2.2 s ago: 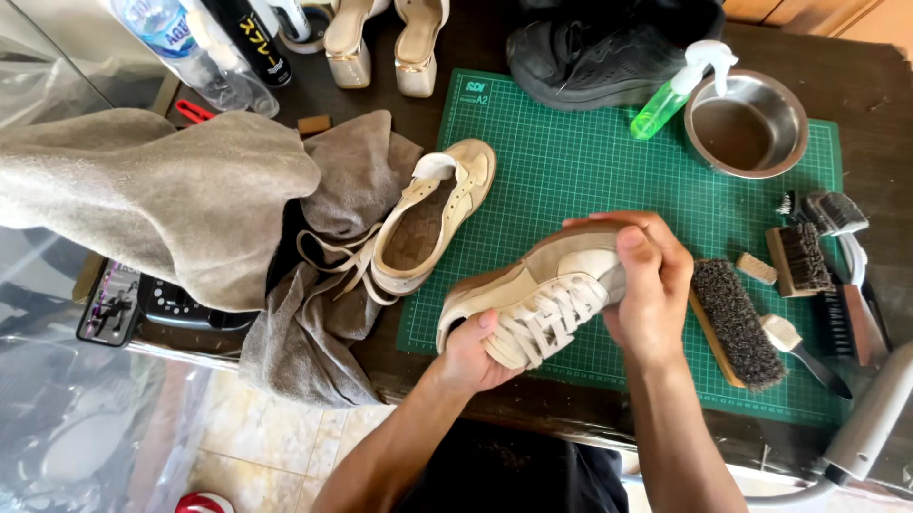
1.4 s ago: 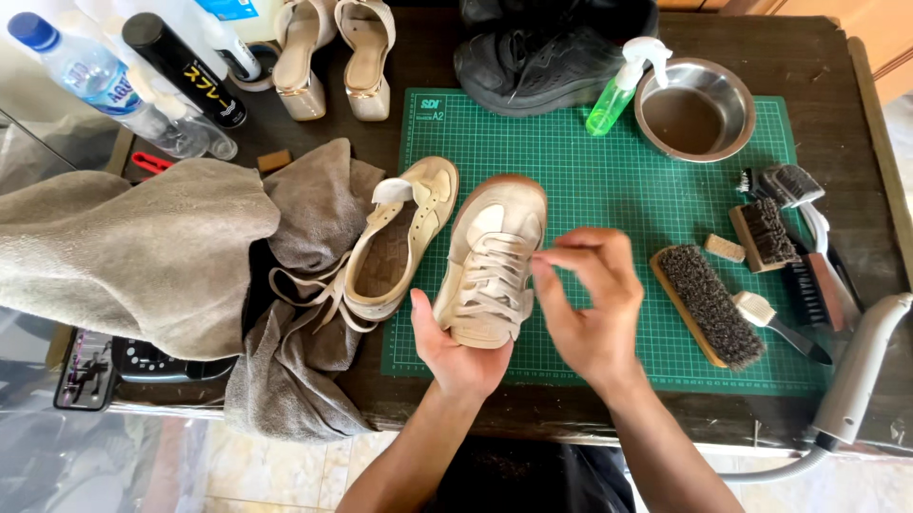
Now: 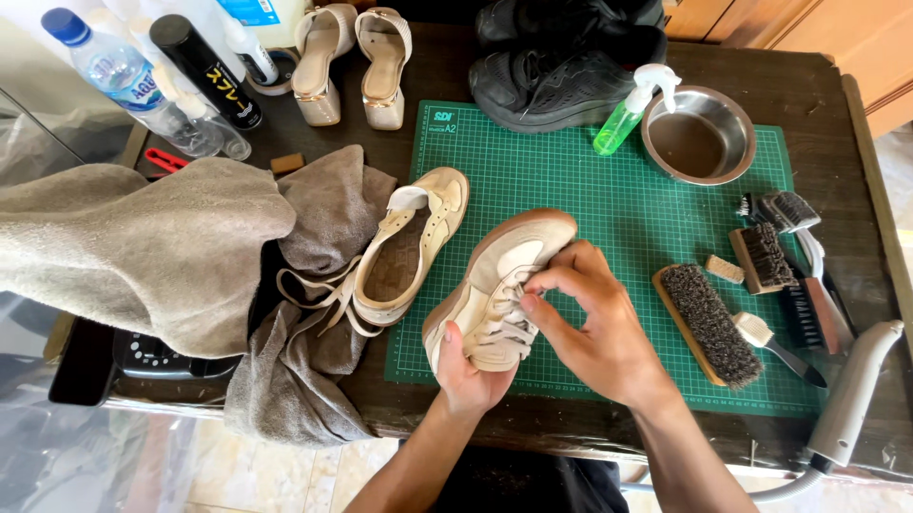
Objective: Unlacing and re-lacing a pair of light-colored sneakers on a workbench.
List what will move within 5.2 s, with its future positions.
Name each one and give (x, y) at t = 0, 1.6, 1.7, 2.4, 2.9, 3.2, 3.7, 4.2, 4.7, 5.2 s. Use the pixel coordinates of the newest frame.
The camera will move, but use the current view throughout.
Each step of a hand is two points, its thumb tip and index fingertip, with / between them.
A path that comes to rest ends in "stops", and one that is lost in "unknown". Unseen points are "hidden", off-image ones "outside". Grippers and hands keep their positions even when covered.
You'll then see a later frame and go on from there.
cream sneaker with laces: (499, 289) (516, 292) (516, 294) (545, 291) (549, 286) (548, 285) (549, 279) (551, 279) (553, 286) (534, 277)
left hand: (446, 321)/(484, 264) (481, 287)/(493, 301) (461, 334)/(546, 310) (478, 333)/(537, 274) (480, 329)/(544, 273) (477, 324)/(551, 273) (464, 303)/(552, 269) (478, 319)/(550, 272) (499, 308)/(567, 260) (453, 305)/(533, 263)
right hand: (528, 302)/(531, 310) (548, 297)/(540, 301) (548, 299)/(543, 304) (548, 313)/(558, 304) (546, 316)/(553, 314) (568, 306)/(569, 314) (575, 312)/(581, 314) (552, 299)/(553, 299) (555, 303)/(551, 297) (538, 314)/(545, 306)

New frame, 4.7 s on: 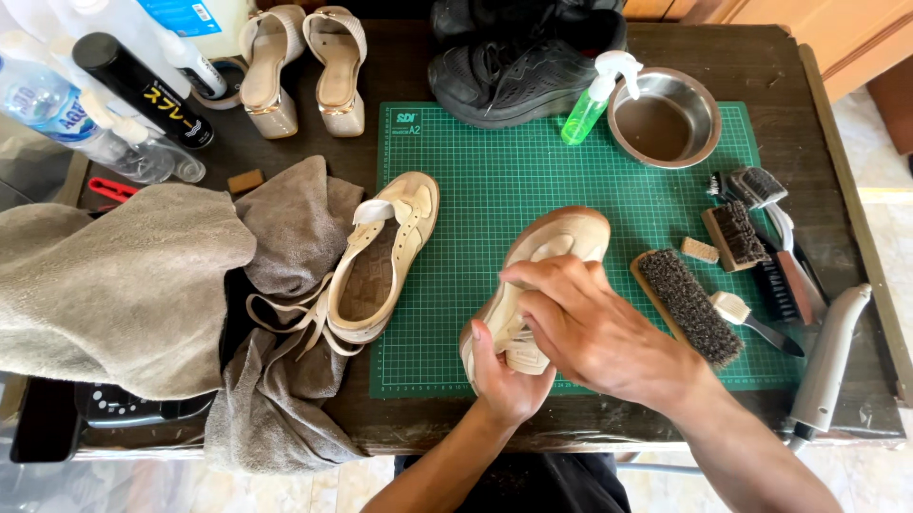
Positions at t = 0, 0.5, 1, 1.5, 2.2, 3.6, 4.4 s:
cream sneaker with laces: (528, 292) (509, 282) (500, 271) (508, 270) (504, 265) (499, 268) (507, 292)
left hand: (476, 320)/(541, 261) (430, 319)/(507, 266) (420, 307)/(501, 253) (434, 320)/(504, 256) (435, 319)/(511, 297) (426, 318)/(494, 263) (415, 318)/(495, 265)
right hand: (531, 311)/(527, 305) (516, 321)/(522, 313) (536, 317)/(550, 324) (496, 315)/(512, 320) (499, 321)/(496, 323) (509, 322)/(506, 334) (575, 294)/(584, 250)

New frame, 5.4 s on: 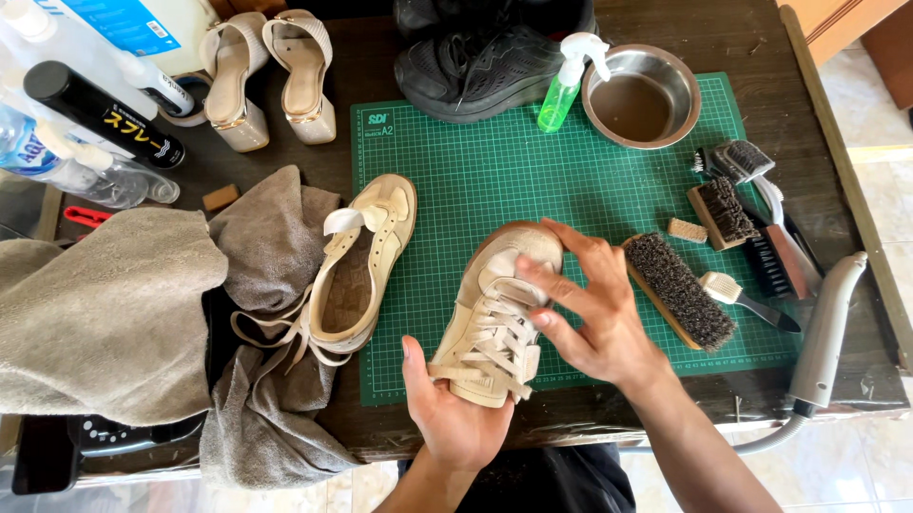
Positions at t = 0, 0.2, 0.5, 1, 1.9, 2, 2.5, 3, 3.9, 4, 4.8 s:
cream sneaker with laces: (498, 311) (497, 311) (503, 296) (478, 297) (489, 296) (488, 299) (479, 296) (449, 294) stops
left hand: (404, 338)/(490, 283) (405, 326)/(489, 278) (439, 286)/(504, 265) (417, 303)/(464, 275) (456, 380)/(466, 321) (463, 374)/(472, 359) (454, 325)/(441, 295) (436, 334)/(424, 324) (418, 328)/(400, 308) (420, 328)/(405, 303) (458, 296)/(464, 287)
right hand: (537, 316)/(524, 261) (538, 321)/(522, 271) (555, 240)/(544, 216) (498, 229)/(492, 217) (484, 224)/(484, 210) (483, 221)/(483, 208) (446, 335)/(459, 333) (454, 339)/(458, 335) (465, 368)/(473, 374) (465, 368)/(471, 370) (483, 329)/(476, 316)

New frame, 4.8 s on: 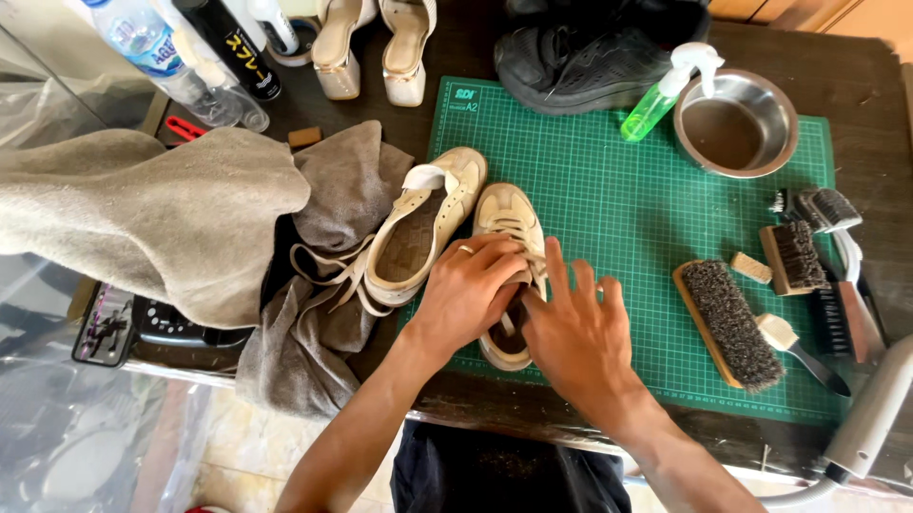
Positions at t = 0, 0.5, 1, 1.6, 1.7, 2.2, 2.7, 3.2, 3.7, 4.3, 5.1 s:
left hand: (520, 273)/(529, 264) (514, 275)/(532, 242) (514, 277)/(541, 220) (513, 279)/(527, 220) (515, 280)/(523, 218) (496, 293)/(497, 257) (495, 284)/(498, 261) (473, 295)/(487, 247) (515, 274)/(514, 283) (512, 270)/(503, 283) (523, 276)/(514, 291)
right hand: (535, 311)/(529, 298) (544, 316)/(546, 309) (533, 315)/(539, 299) (532, 327)/(538, 339) (532, 337)/(537, 350) (493, 322)/(504, 308) (503, 325)/(504, 332) (552, 304)/(562, 284) (526, 307)/(559, 289) (467, 353)/(496, 327) (485, 349)/(513, 332)

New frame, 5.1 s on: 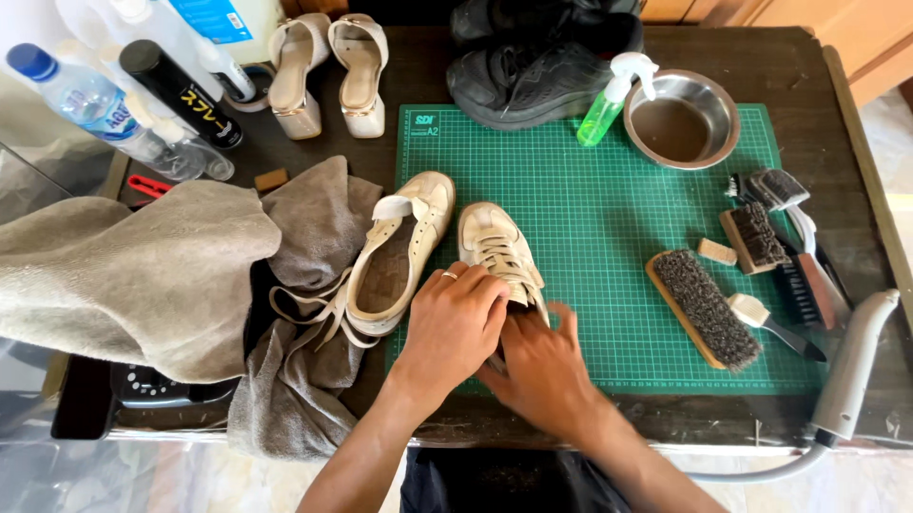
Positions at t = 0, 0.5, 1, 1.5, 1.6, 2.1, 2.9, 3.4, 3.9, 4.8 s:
cream sneaker with laces: (504, 285) (509, 286) (524, 272) (543, 296) (543, 298) (507, 352) (655, 237) (636, 84) (489, 136) (412, 174)
cream sneaker without laces: (399, 254) (399, 254) (399, 254) (399, 254) (399, 254) (399, 254) (399, 254) (400, 260) (345, 251) (511, 273)
left hand: (500, 289)/(494, 305) (504, 289)/(500, 303) (490, 310)/(450, 259) (531, 323)/(521, 263) (524, 321)/(513, 272) (667, 414)/(652, 306) (436, 299)/(385, 265) (397, 307)/(347, 271) (342, 334)/(307, 316) (524, 338)/(482, 353)
right hand: (473, 364)/(499, 344) (472, 360)/(487, 320) (552, 362)/(557, 369) (613, 331)/(615, 322) (618, 335)/(622, 326) outside/(756, 490) (663, 343)/(727, 309) (743, 164)/(679, 121) (501, 202)/(545, 175) (609, 266)/(589, 236)

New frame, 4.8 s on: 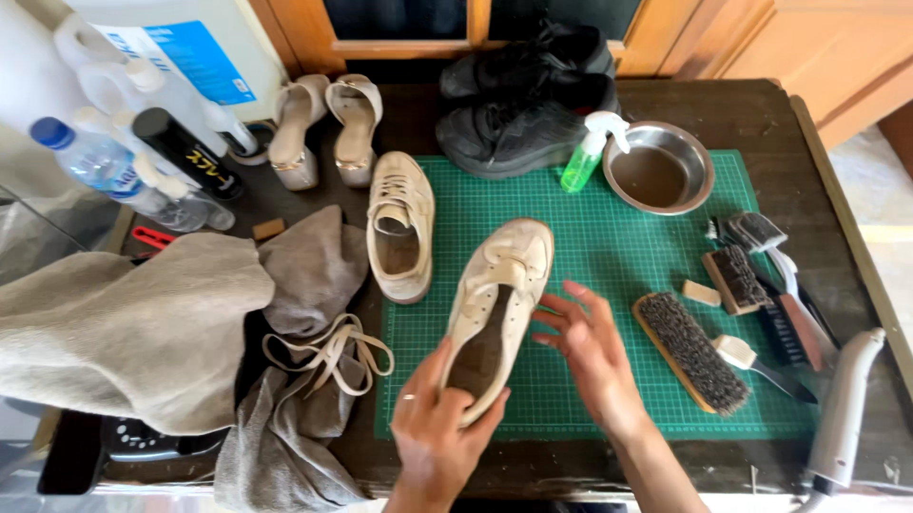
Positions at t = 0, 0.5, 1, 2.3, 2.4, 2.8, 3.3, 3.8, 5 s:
cream sneaker without laces: (494, 322) (535, 342) stops
loose cream shoelace: (331, 355) (331, 355) (331, 355) (331, 355) (331, 355) (331, 355) (341, 350) (478, 379) (525, 370)
left hand: (505, 390)/(464, 406) (542, 371)/(497, 306) (504, 336)/(513, 296) (517, 335)/(527, 329) (518, 341)/(525, 334) (517, 365)/(514, 347) (339, 345)/(332, 344) (451, 371)/(459, 363) (497, 355)/(495, 379)
right hand: (583, 318)/(565, 287) (535, 359)/(571, 292) (567, 334)/(545, 314) (555, 342)/(551, 339) (556, 342)/(552, 340) (545, 361)/(552, 349) (561, 376)/(567, 363) (575, 425)/(571, 432) (620, 427)/(609, 426)

